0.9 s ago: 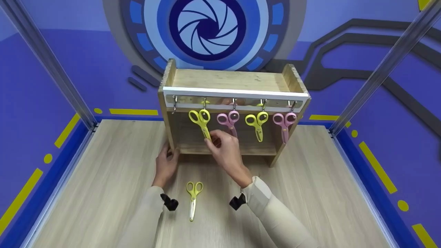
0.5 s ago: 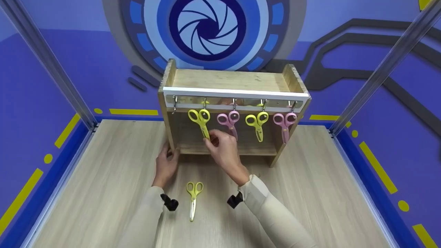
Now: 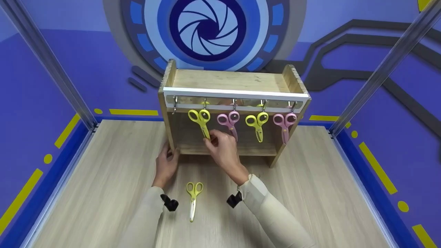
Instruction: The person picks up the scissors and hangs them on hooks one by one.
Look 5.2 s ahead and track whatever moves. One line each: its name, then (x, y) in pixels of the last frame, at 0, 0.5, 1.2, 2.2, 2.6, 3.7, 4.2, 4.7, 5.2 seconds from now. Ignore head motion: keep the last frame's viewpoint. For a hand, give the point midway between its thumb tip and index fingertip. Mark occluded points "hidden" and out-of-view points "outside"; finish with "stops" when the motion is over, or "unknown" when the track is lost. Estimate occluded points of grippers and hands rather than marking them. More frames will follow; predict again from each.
yellow scissors: (194, 198) (194, 198) (194, 198) (193, 197) (193, 197) (201, 195) (205, 192) stops
right hand: (208, 141) (209, 141) (214, 150) (194, 198) (192, 203) (208, 203) (217, 198) stops

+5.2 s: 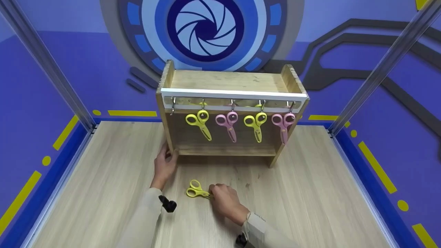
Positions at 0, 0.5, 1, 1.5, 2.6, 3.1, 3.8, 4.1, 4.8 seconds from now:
yellow scissors: (202, 193) (201, 190) (198, 162) (181, 145) (176, 127) (175, 125) stops
right hand: (214, 197) (213, 193) (214, 169) (195, 155) (188, 142) (186, 142) (183, 139) (183, 138) (185, 142)

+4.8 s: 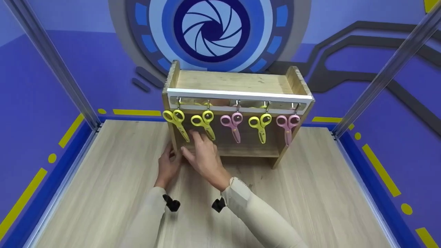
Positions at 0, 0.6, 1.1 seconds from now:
right hand: (189, 142) (204, 166) (222, 179)

